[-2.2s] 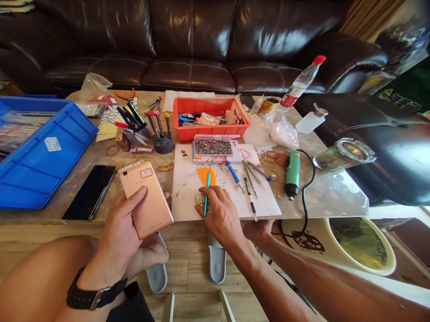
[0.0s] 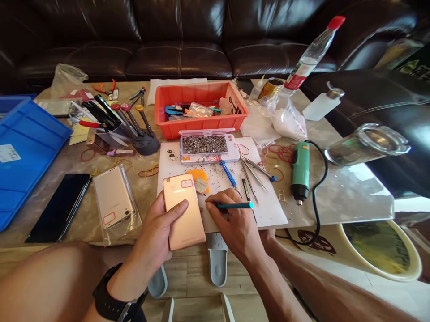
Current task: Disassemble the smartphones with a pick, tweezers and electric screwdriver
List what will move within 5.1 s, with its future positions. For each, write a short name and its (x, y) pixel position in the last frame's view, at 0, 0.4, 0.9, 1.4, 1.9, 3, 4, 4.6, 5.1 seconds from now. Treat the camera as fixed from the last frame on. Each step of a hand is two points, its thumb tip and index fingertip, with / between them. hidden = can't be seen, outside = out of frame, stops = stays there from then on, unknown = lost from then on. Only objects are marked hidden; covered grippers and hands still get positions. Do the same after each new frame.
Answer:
rose gold smartphone: (183, 211) (185, 240) (190, 257) (190, 252) (191, 253) (188, 259) (170, 308) hidden hidden
teal-handled pry pick: (231, 206) (247, 195) (240, 198) (239, 200) (238, 213) (228, 193) (275, 255) hidden hidden
left hand: (191, 199)/(184, 187) (197, 221)/(183, 196) (194, 221)/(175, 211) (193, 219)/(181, 210) (194, 216)/(185, 213) (194, 217)/(183, 216) (184, 246)/(170, 238) outside unknown
right hand: (211, 202)/(206, 205) (213, 193)/(214, 198) (208, 199)/(212, 209) (208, 201)/(208, 211) (206, 207)/(205, 213) (200, 201)/(204, 211) (198, 236)/(195, 244) unknown

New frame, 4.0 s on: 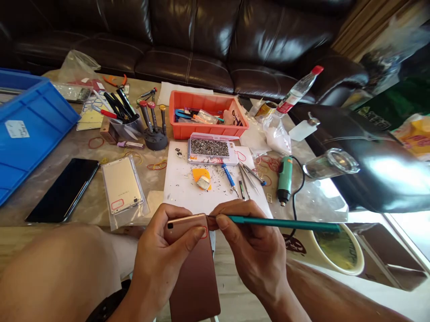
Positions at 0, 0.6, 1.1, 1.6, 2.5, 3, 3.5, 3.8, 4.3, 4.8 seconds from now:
rose gold smartphone: (192, 268) outside outside hidden outside outside outside outside outside outside
teal-handled pry pick: (275, 223) hidden hidden hidden outside outside hidden outside outside outside
left hand: (203, 222)/(187, 220) outside outside outside outside outside outside outside outside outside
right hand: (218, 214)/(215, 219) outside unknown

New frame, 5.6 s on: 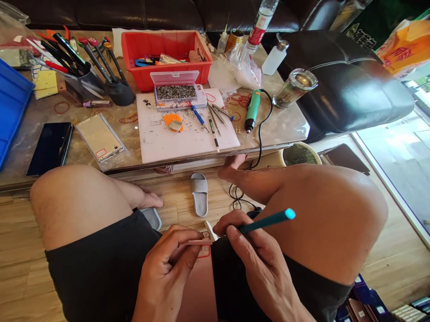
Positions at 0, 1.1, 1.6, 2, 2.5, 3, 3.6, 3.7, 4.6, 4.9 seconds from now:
rose gold smartphone: (198, 282) hidden (164, 208) (163, 197) (158, 195) (155, 194) (134, 197) (131, 197) (134, 199) (136, 200)
teal-handled pry pick: (262, 223) (182, 135) (236, 202) (241, 199) (249, 204) (243, 207) (200, 220) (197, 220) (180, 199) (180, 199)
thin rose gold cover strip: (195, 242) (161, 143) stops
right hand: (228, 225)/(222, 239) (182, 142)/(182, 154) (209, 206)/(206, 202) (212, 202)/(208, 207) (209, 206)/(198, 208) (203, 208)/(194, 209) (172, 213)/(166, 212) (169, 214)/(163, 212) (168, 203)/(166, 213) (166, 205)/(165, 214)

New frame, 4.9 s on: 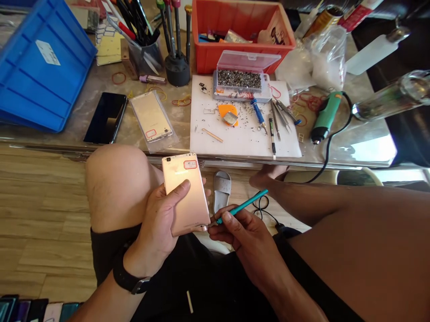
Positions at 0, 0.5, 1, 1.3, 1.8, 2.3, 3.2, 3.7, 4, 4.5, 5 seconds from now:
teal-handled pry pick: (240, 208) (244, 205) (254, 208) (258, 211) (261, 213) (268, 216) (270, 219) (266, 224) (268, 229) (273, 225) (259, 206)
left hand: (192, 180)/(198, 177) (194, 179)/(194, 174) (194, 175)/(190, 170) (193, 175)/(190, 169) (193, 173)/(190, 168) (193, 173)/(191, 167) (193, 173)/(191, 167) (195, 173)/(192, 167) (196, 174)/(196, 170) (196, 172)/(198, 170) (199, 174)/(201, 174)
right hand: (223, 211)/(215, 218) (226, 203)/(220, 211) (227, 204)/(221, 208) (230, 204)/(221, 208) (230, 206)/(221, 209) (231, 205)/(221, 209) (233, 208)/(224, 209) (226, 212)/(221, 211) (226, 215)/(220, 213) (229, 213)/(222, 211) (228, 208)/(223, 213)

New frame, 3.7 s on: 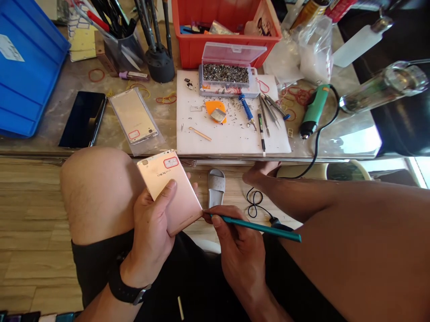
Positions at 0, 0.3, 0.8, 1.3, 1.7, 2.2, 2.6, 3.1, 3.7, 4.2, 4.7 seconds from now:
rose gold smartphone: (170, 191) (173, 193) (174, 193) (176, 192) (176, 193) (172, 195) (176, 196) (174, 194) (170, 194) (164, 189) (160, 189)
teal-handled pry pick: (254, 226) (255, 233) (258, 230) (247, 208) (236, 208) (236, 212) (244, 213) (247, 214) (266, 235) hidden (225, 114)
thin rose gold cover strip: hidden hidden hidden hidden hidden hidden hidden hidden (197, 219) (204, 195) (185, 122)
left hand: (179, 177)/(178, 170) (180, 178)/(182, 173) (180, 176)/(185, 172) (183, 178)/(188, 176) (186, 179)/(187, 176) (183, 186)/(179, 177) (187, 193)/(180, 185) (184, 190)/(174, 178) (177, 177)/(172, 172) (166, 173)/(163, 165) (146, 171)/(164, 159)
right hand: (214, 215)/(208, 215) (214, 219)/(207, 217) (216, 217)/(209, 215) (216, 211)/(211, 216) (218, 206)/(212, 214) (217, 204)/(212, 211) (218, 202)/(213, 210) (219, 203)/(213, 209) (216, 212)/(203, 213) (230, 187)/(220, 186) (203, 126)/(200, 137)

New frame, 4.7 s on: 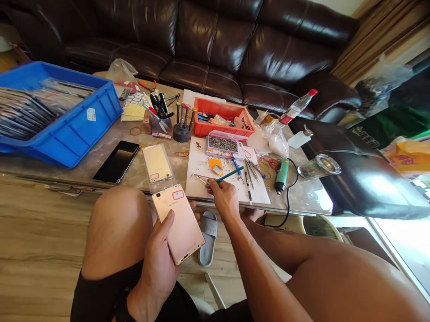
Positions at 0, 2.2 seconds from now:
rose gold smartphone: (178, 224) (251, 171)
teal-handled pry pick: (227, 175) (221, 158)
green electric screwdriver: (282, 175) (328, 123)
thin rose gold cover strip: (202, 176) (220, 164)
left hand: (175, 208)/(181, 199) (246, 153)/(264, 167)
right hand: (210, 177)/(206, 184) (333, 114)/(328, 116)

